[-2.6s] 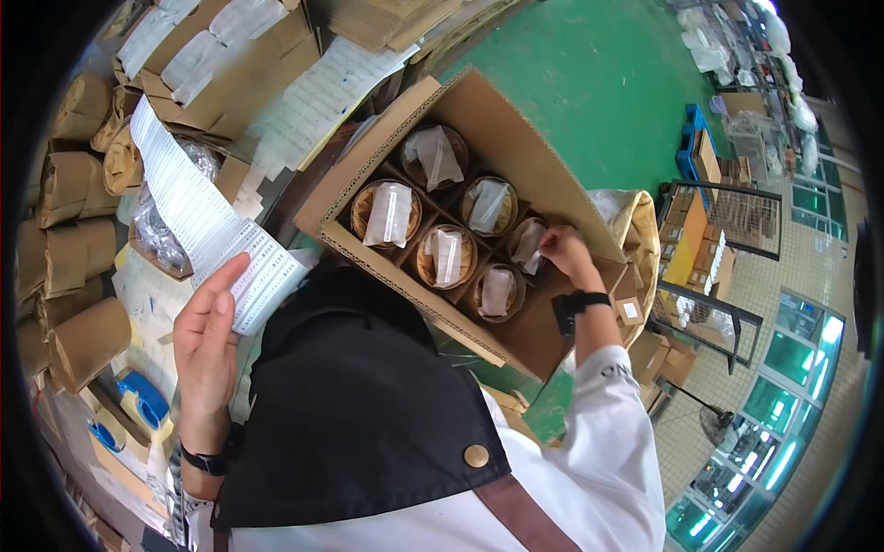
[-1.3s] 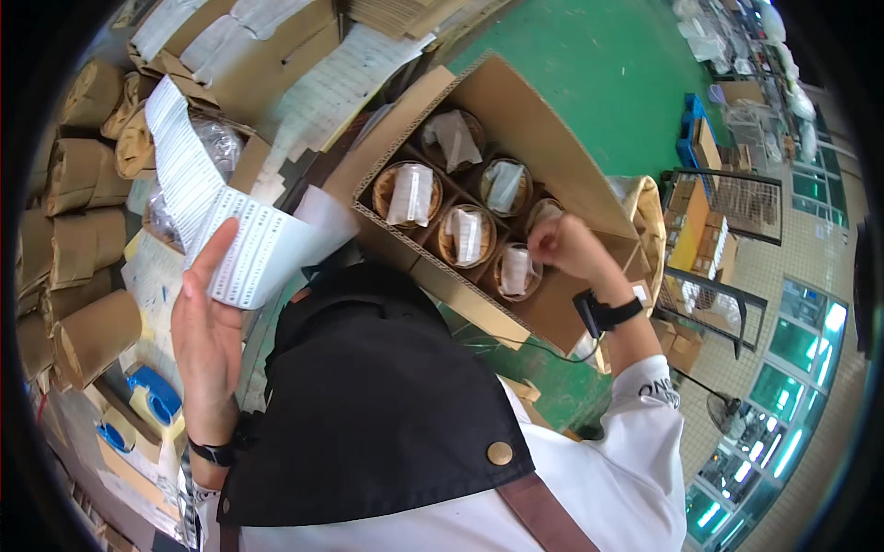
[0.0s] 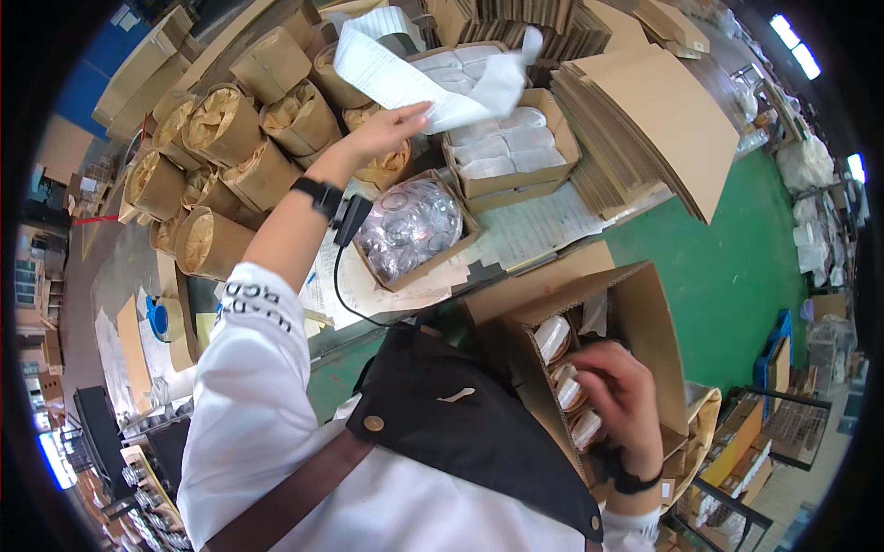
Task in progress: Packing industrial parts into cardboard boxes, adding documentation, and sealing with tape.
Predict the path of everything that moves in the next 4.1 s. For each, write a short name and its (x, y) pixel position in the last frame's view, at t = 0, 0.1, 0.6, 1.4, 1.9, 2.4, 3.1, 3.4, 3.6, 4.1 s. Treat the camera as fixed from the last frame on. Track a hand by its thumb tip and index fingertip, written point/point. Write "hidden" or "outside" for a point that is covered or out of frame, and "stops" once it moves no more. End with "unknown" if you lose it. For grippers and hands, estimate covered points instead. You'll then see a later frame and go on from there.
long white label strip: (421, 90) (426, 104) (468, 100) stops
bunch of clear bags with rings: hidden hidden (401, 227) (424, 209) (615, 351) (613, 346) (578, 325) (584, 337) (575, 329) (580, 324)
single clear bag with ring: hidden hidden hidden hidden hidden hidden (607, 362) (604, 327) (610, 316) (602, 312)
left hand: (416, 117)/(420, 110) (401, 144)/(404, 127) (326, 277)/(337, 265) (373, 168)/(429, 179) (623, 364)/(626, 359) (622, 369)/(625, 352) (583, 351)/(585, 334) (590, 362)/(589, 342) (581, 355)/(579, 335) (591, 347)/(591, 333)
right hand: (574, 371)/(577, 360) (481, 315)/(478, 299) (421, 226)/(427, 210) (468, 214)/(455, 205) (640, 400)/(646, 393) (625, 380)/(623, 373) (612, 378)/(612, 371) (605, 337)/(606, 329) (603, 327)/(605, 317) (597, 361)/(598, 354)

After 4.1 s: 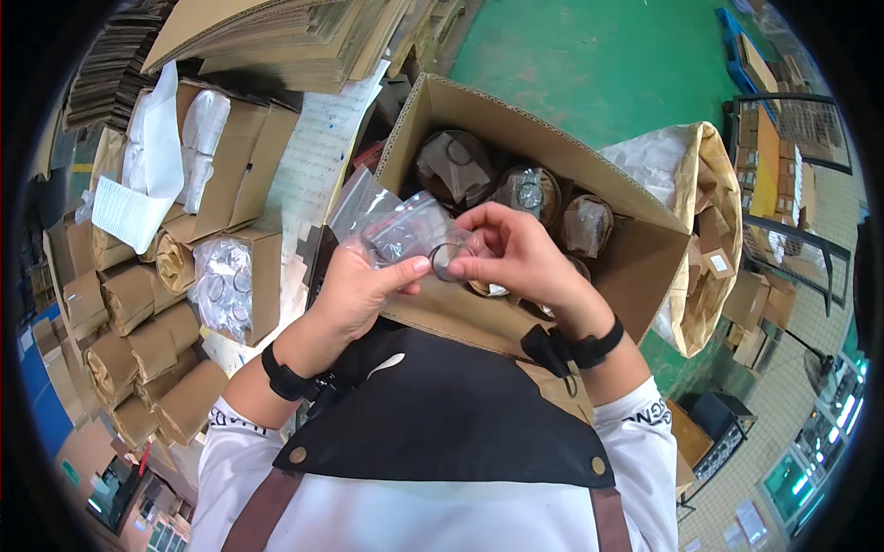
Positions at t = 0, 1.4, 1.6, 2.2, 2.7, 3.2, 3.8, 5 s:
cardboard box of wrapped parts: (525, 228) (525, 228) (525, 228) (525, 228) (525, 228) (525, 228) (525, 228) (531, 205)
bunch of clear bags with rings: (401, 232) (334, 260) (220, 294) hidden hidden hidden hidden hidden
flat cardboard liner sheet: (228, 21) (228, 21) (228, 21) outside outside (588, 212) (514, 239) (517, 195)
left hand: (422, 257)/(422, 229) (327, 246)/(350, 233) (228, 300)/(214, 281) (320, 19)/outside (189, 461)/(320, 372) (283, 142)/(330, 124) (330, 148)/(369, 146) (498, 240)/(492, 192)
right hand: (465, 246)/(469, 231) (563, 273)/(568, 261) (574, 276)/(582, 247) (542, 299)/(548, 271) (752, 450)/(817, 392) (674, 358)/(687, 323) (510, 310)/(496, 267) (615, 245)/(603, 243)

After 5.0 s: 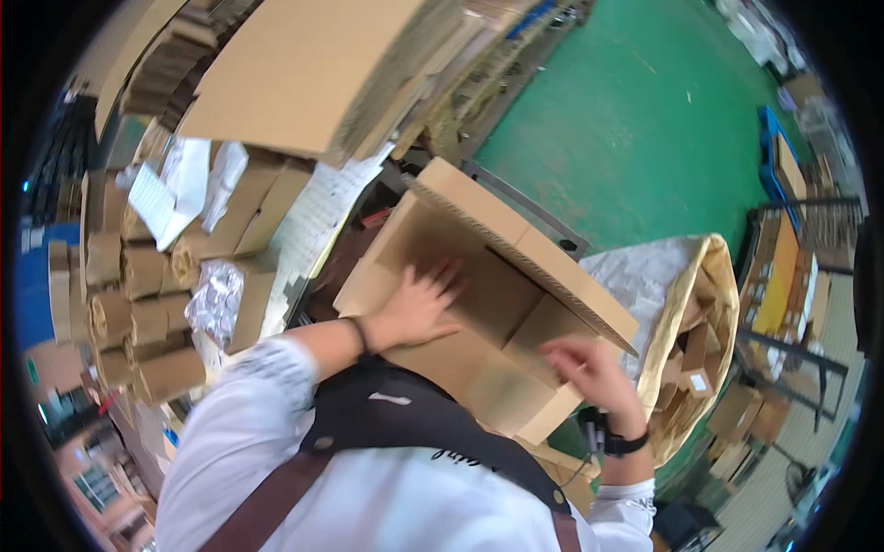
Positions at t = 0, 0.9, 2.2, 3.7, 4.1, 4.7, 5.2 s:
cardboard box of wrapped parts: (483, 304) hidden (457, 321) (475, 301) (479, 308) (470, 314) (475, 305)
blue tape dispenser: (208, 417) (208, 417) (490, 334) (397, 282) (394, 280) (400, 283) (496, 360)
left hand: (455, 327)/(461, 282) (389, 277)/(392, 249) (440, 301)/(445, 284) (402, 244)/(400, 244) (420, 248)/(420, 245) (437, 245)/(436, 251) (441, 259)/(428, 230)
right hand: (553, 358)/(545, 353) (209, 397)/(201, 394) (517, 350)/(520, 321) (416, 311)/(413, 267) (419, 314)/(415, 267) (422, 309)/(437, 261) (519, 365)/(513, 384)

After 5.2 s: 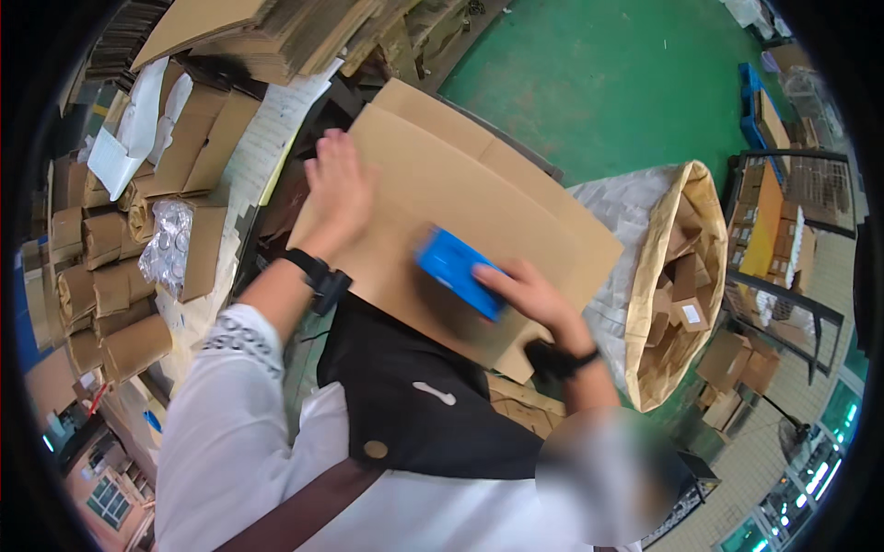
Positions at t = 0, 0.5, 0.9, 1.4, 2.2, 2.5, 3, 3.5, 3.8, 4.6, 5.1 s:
cardboard box of wrapped parts: (435, 228) (422, 225) (422, 225) (422, 225) (422, 225) (427, 235) (410, 264) (403, 295) (413, 311) (361, 483) (306, 514)
blue tape dispenser: (457, 269) (536, 300) (542, 298) (609, 369) (222, 169) (235, 168) stops
left hand: (389, 173)/(374, 146) (494, 336)/(500, 311) (486, 300)/(498, 273) (505, 355)/(506, 330) (248, 192)/(229, 167) (328, 142)/(342, 139) (499, 170)/(492, 201) (508, 195)/(500, 223) (539, 231)/(530, 257) (444, 507)/(446, 489) (328, 519)/(339, 505)
right hand: (487, 275)/(483, 302) (527, 302)/(533, 314) (525, 295)/(529, 304) (605, 361)/(594, 371) (551, 309)/(559, 295) (514, 320)/(506, 307) (450, 323)/(438, 313) (423, 353)/(404, 338) (434, 348)/(419, 331) (410, 510)/(396, 490) (350, 535)/(340, 522)

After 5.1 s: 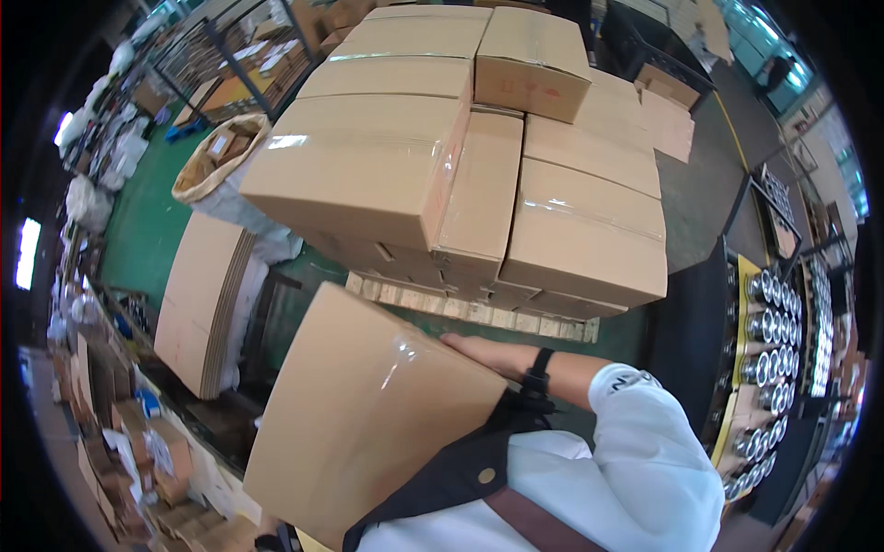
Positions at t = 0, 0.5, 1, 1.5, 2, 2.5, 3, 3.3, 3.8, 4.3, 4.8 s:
cardboard box of wrapped parts: (370, 414) (496, 331) (527, 186) (518, 171) (542, 158) (530, 170) (533, 170) (517, 171) (517, 171) (517, 171) hidden
left hand: (281, 362)/(310, 355) (389, 318)/(410, 307) (415, 242)/(434, 228) (441, 263)/(449, 248) (449, 263)/(461, 259) (488, 259)/(498, 265) (483, 264)/(494, 272) (465, 291)/(471, 282) outside (189, 504)/(207, 493) (199, 394)/(201, 406)
right hand: (442, 337)/(430, 359) (615, 264)/(591, 271) (614, 96)/(591, 100) (588, 90)/(572, 99) (604, 90)/(590, 99) (590, 175)/(572, 178) (596, 178)/(573, 186) (576, 170)/(588, 133) (455, 276)/(449, 239) (239, 311)/(237, 310) (247, 223)/(258, 208)

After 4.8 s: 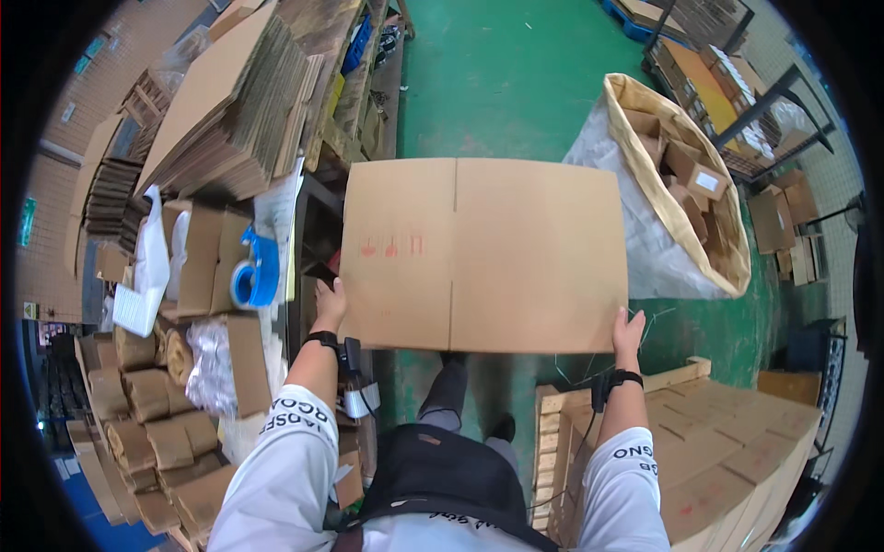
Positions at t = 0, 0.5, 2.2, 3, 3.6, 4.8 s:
blue tape dispenser: (254, 272) (254, 272) (254, 272) (254, 272) (254, 272) (529, 198)
empty carton with red print: (483, 255) (507, 223) (457, 240) (441, 235) (413, 250) (439, 228)
left hand: (332, 282)/(316, 282) (306, 266)/(323, 261) (403, 339)/(437, 284) (409, 210)/(387, 168) (387, 207)/(371, 187) (444, 205)/(436, 199)
right hand: (616, 306)/(634, 306) (695, 312)/(680, 305) (528, 320)/(512, 237) (571, 201)/(536, 199) (252, 276)/(280, 267) (583, 219)/(554, 176)

